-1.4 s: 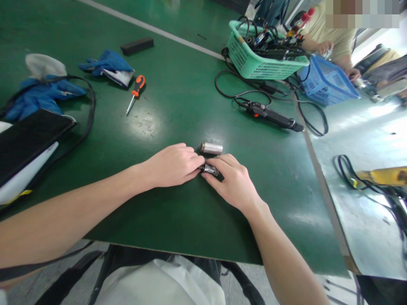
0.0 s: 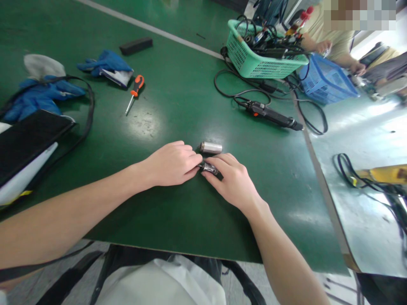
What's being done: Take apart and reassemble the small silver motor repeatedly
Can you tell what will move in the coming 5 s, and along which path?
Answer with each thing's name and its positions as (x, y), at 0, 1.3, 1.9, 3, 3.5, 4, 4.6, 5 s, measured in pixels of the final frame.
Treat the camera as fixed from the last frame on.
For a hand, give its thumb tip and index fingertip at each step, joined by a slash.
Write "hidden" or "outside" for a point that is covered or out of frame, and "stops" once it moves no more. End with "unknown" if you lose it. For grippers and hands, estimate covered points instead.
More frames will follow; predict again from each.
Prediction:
small silver and black motor: (211, 169) (212, 169) (212, 169) (212, 168) (212, 168) (244, 170) (302, 177) (304, 177)
right hand: (206, 172)/(203, 164) (208, 170)/(205, 164) (208, 171)/(204, 163) (207, 171)/(204, 163) (207, 172)/(204, 163) (246, 172)/(239, 165) (300, 181)/(296, 171) (299, 180)/(299, 167)

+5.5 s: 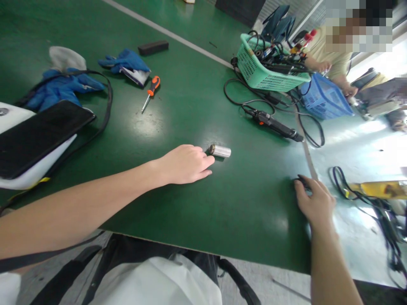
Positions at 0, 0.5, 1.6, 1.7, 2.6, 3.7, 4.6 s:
silver cylindrical motor: (221, 152) (221, 152) (218, 166) (218, 166) (218, 166) (219, 165) (221, 166)
left hand: (209, 172)/(203, 166) (209, 172)/(204, 166) (207, 163)/(202, 163) stops
right hand: (298, 183)/(298, 177) (229, 150)/(230, 130) (215, 171)/(213, 161) (215, 170)/(212, 160) (216, 169)/(212, 159) (216, 169)/(213, 160) (218, 168)/(215, 159)

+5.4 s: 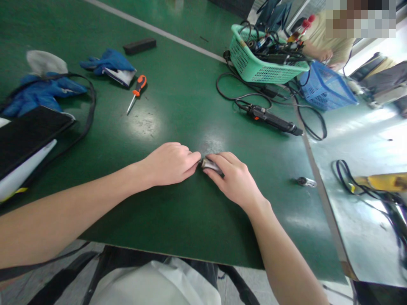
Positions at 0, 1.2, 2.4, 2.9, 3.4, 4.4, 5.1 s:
small silver and black motor: (307, 181) (307, 181) (307, 181) hidden hidden (208, 162) (208, 166)
silver cylindrical motor: (212, 166) (212, 166) (301, 165) hidden hidden (209, 146) (210, 146)
left hand: (196, 164)/(191, 163) (197, 163)/(191, 162) (198, 167)/(190, 163) (197, 166)/(190, 163) (190, 150)/(187, 150) (196, 164)/(191, 163) (197, 165)/(190, 165)
right hand: (206, 170)/(205, 160) (207, 170)/(205, 160) (301, 169)/(296, 164) (278, 163)/(271, 157) (198, 153)/(192, 143) (206, 168)/(204, 153) (204, 172)/(204, 154)

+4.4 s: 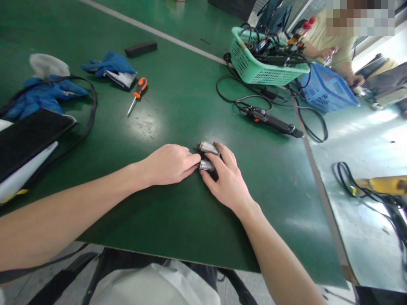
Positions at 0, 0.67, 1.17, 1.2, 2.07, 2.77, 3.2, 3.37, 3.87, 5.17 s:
right hand: (205, 170)/(204, 155) (204, 174)/(204, 156) (202, 176)/(198, 164) (202, 175)/(198, 164) (204, 172)/(201, 163) stops

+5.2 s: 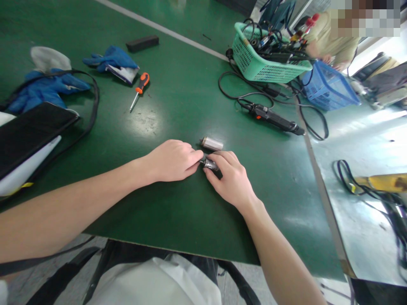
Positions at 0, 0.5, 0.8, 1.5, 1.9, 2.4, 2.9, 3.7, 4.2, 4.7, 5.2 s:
right hand: (208, 168)/(205, 159) (208, 168)/(205, 160) (208, 168)/(204, 160) (208, 168)/(204, 159) (208, 168)/(205, 160) (208, 168)/(205, 160) (209, 168)/(207, 160) (210, 169)/(209, 159) (206, 164)/(203, 159) (206, 168)/(201, 167) (205, 166)/(202, 164)

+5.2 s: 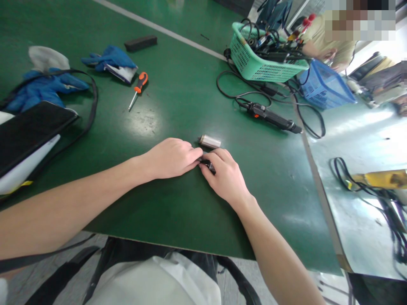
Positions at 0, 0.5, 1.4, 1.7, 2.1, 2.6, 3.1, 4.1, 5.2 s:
right hand: (204, 164)/(201, 162) (205, 162)/(201, 162) (204, 163)/(203, 163) (203, 163)/(201, 163) (205, 163)/(202, 164) (205, 164)/(202, 166) (204, 164)/(201, 167) (208, 169)/(203, 170) (279, 165)/(280, 168)

